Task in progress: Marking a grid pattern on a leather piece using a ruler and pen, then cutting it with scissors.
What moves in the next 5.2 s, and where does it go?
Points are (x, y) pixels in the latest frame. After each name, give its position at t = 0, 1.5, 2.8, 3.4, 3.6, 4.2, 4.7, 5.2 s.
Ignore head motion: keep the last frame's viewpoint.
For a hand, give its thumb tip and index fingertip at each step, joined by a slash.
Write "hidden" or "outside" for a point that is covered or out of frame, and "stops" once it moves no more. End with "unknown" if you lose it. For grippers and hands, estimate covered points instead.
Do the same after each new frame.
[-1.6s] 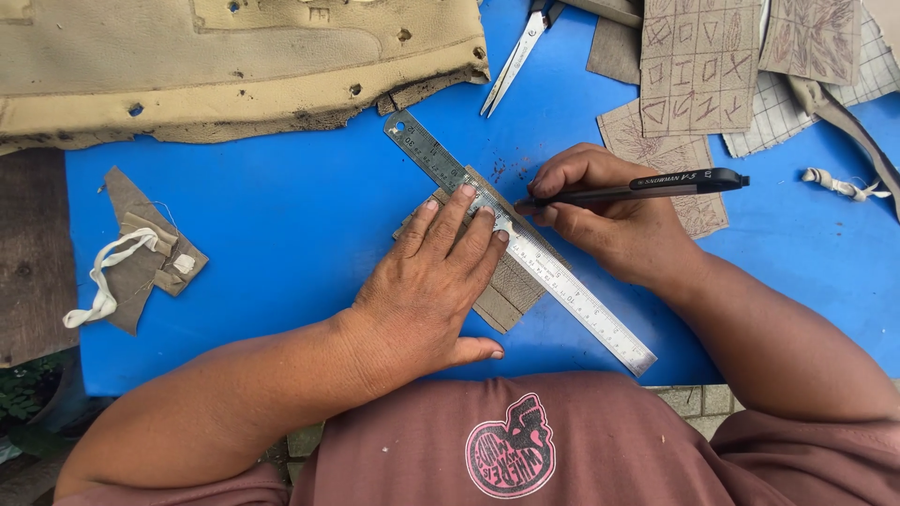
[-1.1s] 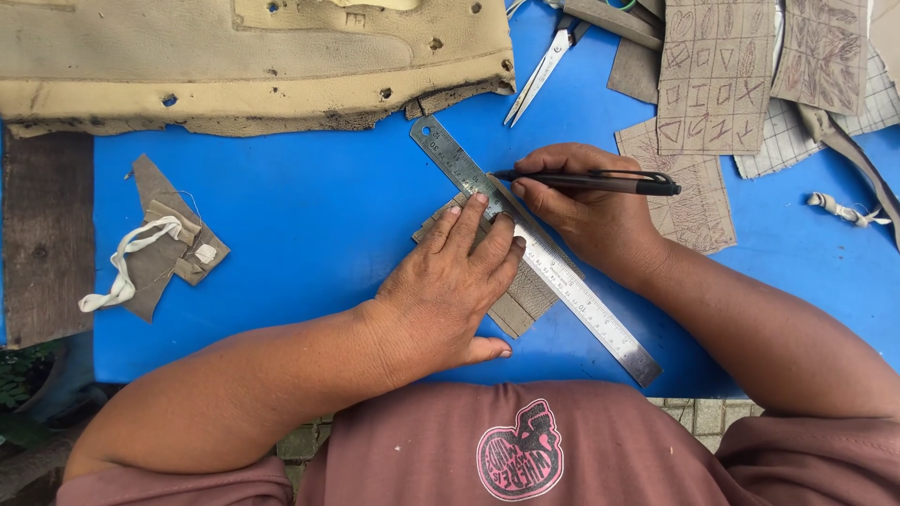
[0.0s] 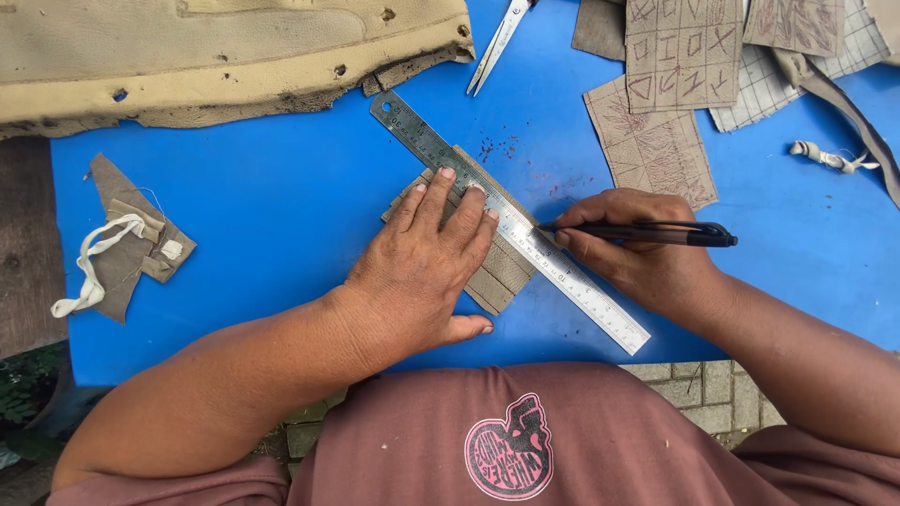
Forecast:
steel ruler: (509, 222) (526, 215) (560, 207) (549, 222) (550, 222) (551, 218) (552, 216) (552, 207)
black pen: (640, 232) (631, 297) (633, 309) (627, 324) (628, 321) (625, 318) (625, 317) (628, 303)
tan leather piece with ruled lines: (470, 232) (501, 223) (491, 242) (492, 239) (496, 238) (497, 237) (491, 232) (490, 231)
left hand: (489, 333)/(494, 213) (509, 319)/(501, 293) (493, 331)/(488, 282) (494, 330)/(493, 282) (495, 328)/(492, 279) (497, 319)/(497, 267) (516, 311)/(527, 223) (526, 310)/(531, 209)
right hand: (561, 235)/(560, 224) (580, 274)/(592, 252) (605, 265)/(600, 267) (598, 278)/(593, 281) (598, 274)/(593, 279) (594, 275)/(594, 274) (595, 274)/(589, 271) (596, 258)/(593, 256)

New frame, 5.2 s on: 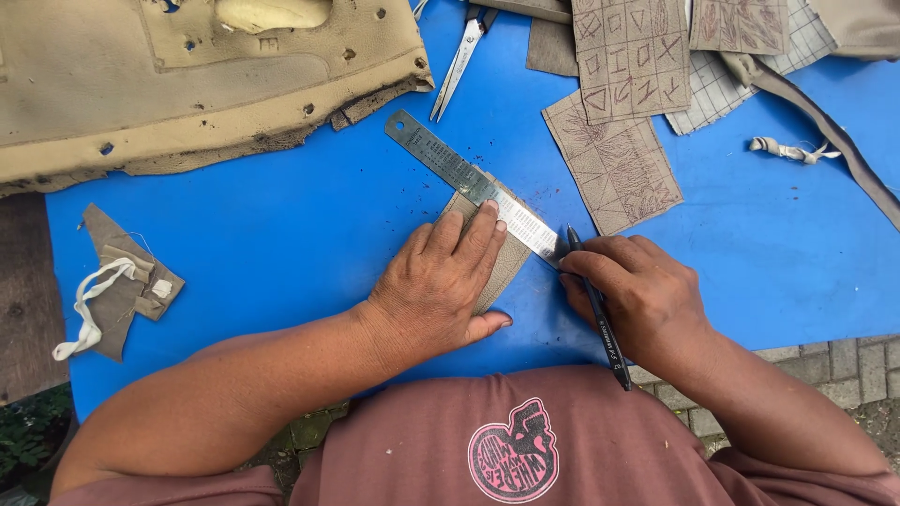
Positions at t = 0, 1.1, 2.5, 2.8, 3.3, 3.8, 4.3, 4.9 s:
steel ruler: (520, 222) (524, 228) (518, 225) (522, 227) (514, 236) (506, 233) (503, 243) (505, 240)
black pen: (599, 309) (682, 236) (621, 232) (645, 282) (591, 336) (583, 306) (577, 318) (577, 316)
left hand: (506, 322)/(500, 225) (509, 323)/(502, 226) (505, 324)/(499, 225) (504, 324)/(501, 228) (480, 358)/(472, 268) (484, 347)/(481, 255) (483, 346)/(483, 254) (492, 354)/(495, 243)
right hand: (567, 268)/(562, 266) (597, 227)/(599, 207) (548, 219)/(556, 212) (583, 255)/(575, 243) (546, 291)/(530, 291) (543, 274)/(536, 263) (538, 277)/(530, 271) (538, 280)/(528, 273)

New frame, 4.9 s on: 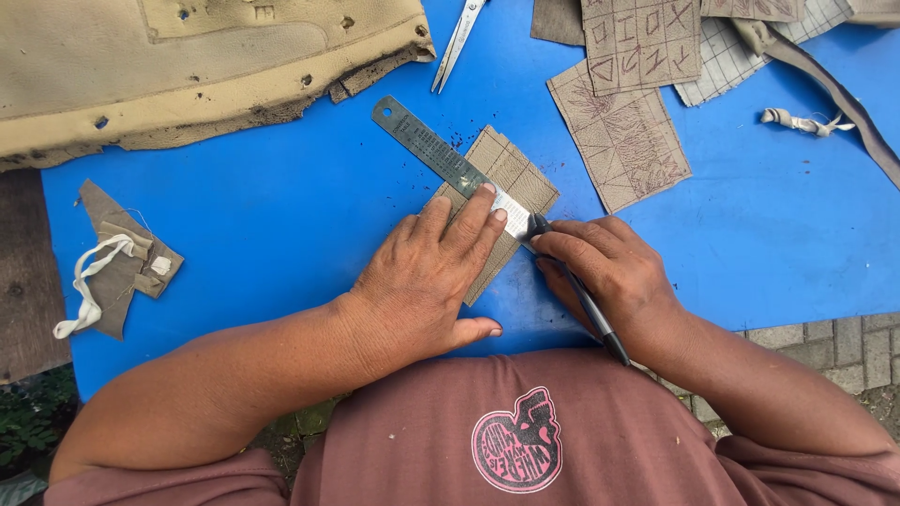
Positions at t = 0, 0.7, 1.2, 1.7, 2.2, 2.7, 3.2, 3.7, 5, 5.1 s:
black pen: (581, 290) (605, 225) (553, 178) (551, 179) (542, 184) (555, 178) (575, 256) (547, 177) (581, 302) (580, 305)
left hand: (494, 330)/(497, 216) (499, 329)/(493, 214) (493, 329)/(493, 216) (493, 328)/(492, 218) (495, 328)/(492, 217) (493, 328)/(491, 218) (495, 328)/(490, 216) (495, 326)/(491, 216) (498, 330)/(492, 222) (476, 353)/(462, 268)
right hand: (541, 254)/(531, 247) (545, 209)/(544, 185) (497, 173)/(503, 160) (496, 172)/(500, 159) (493, 176)/(496, 163) (500, 171)/(503, 158) (524, 247)/(525, 224) (497, 174)/(497, 156) (555, 276)/(544, 263) (557, 277)/(543, 268)

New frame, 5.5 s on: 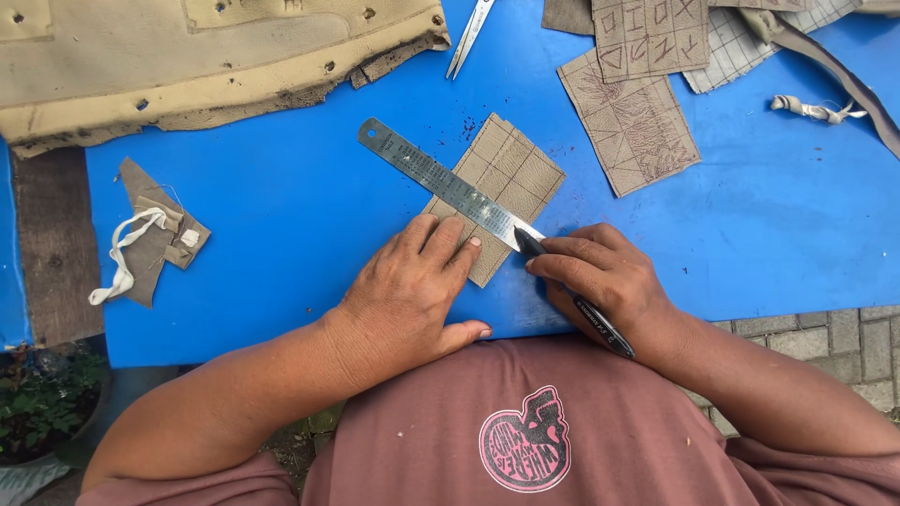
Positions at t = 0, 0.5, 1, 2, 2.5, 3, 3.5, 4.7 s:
steel ruler: (505, 225) (502, 231) (501, 230) (497, 231) (496, 230) (496, 232) (503, 234) (521, 189)
black pen: (574, 294) (576, 299) (572, 299) (531, 189) (529, 188) (544, 205) (587, 201) (556, 235)
tan leather piece with ruled lines: (488, 200) (489, 199) (490, 199) (489, 199) (488, 198) (488, 200) (490, 204) (534, 134)
left hand: (485, 337)/(473, 245) (486, 337)/(475, 240) (488, 338)/(492, 233) (483, 336)/(483, 236) (481, 334)/(481, 235) (483, 335)/(481, 235) (484, 335)/(484, 238) (501, 289)/(491, 195)
right hand: (546, 274)/(532, 265) (544, 281)/(531, 273) (545, 283)/(531, 271) (485, 193)/(481, 174) (488, 190)/(480, 178) (499, 203)/(494, 195) (544, 209)/(552, 175) (524, 224)/(515, 213)

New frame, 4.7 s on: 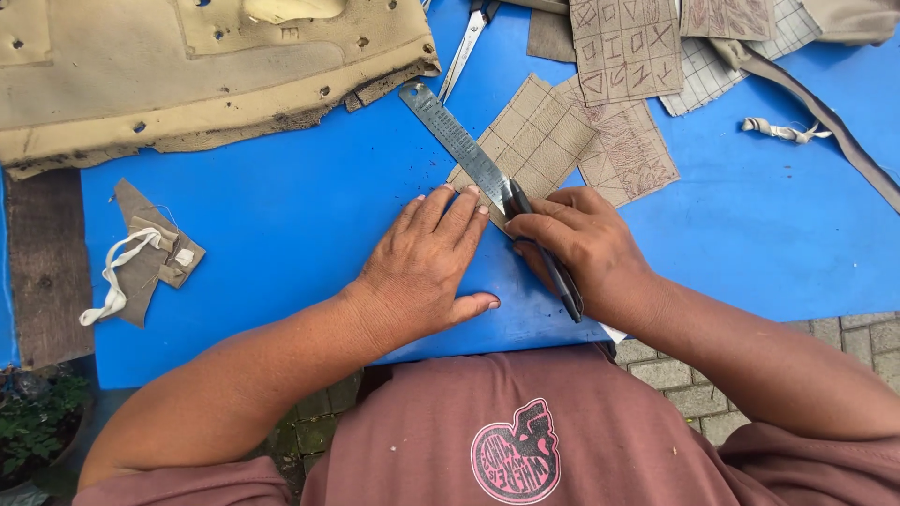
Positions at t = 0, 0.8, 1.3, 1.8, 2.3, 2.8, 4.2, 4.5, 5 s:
black pen: (546, 250) (546, 249) (546, 249) (548, 250) (546, 251) (592, 214) (549, 165) (542, 164) (643, 240)
right hand: (515, 240)/(505, 230) (528, 233)/(516, 222) (526, 239)/(516, 225) (522, 243)/(511, 227) (519, 245)/(509, 228) (546, 205)/(543, 183) (506, 160)/(509, 148) (501, 160)/(503, 150) (599, 229)/(599, 222)

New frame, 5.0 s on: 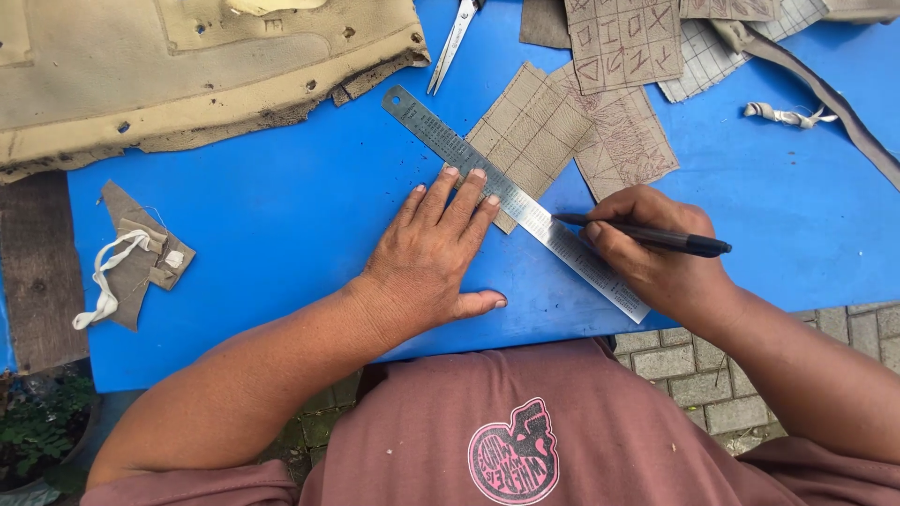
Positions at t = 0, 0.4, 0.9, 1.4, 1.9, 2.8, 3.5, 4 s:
steel ruler: (516, 204) (535, 205) (590, 100) (597, 105) (525, 163) (521, 178) (531, 184) (527, 186)
black pen: (641, 233) (582, 254) (673, 119) (664, 139) (591, 230) (579, 228) (625, 149) (574, 125)
tan leather piece with ruled lines: (519, 146) (520, 144) (524, 177) (484, 191) (475, 213) stops
left hand: (501, 304)/(492, 203) (499, 308)/(509, 221) (527, 247)/(565, 199) (522, 247)/(513, 157) (512, 265)/(485, 168) (515, 261)/(503, 171) stops
right hand: (596, 223)/(596, 216) (572, 237)/(552, 225) (605, 126)/(630, 96) (611, 150)/(629, 113) (574, 238)/(566, 207) (565, 226)/(551, 204) (577, 149)/(578, 129) (527, 116)/(535, 117)

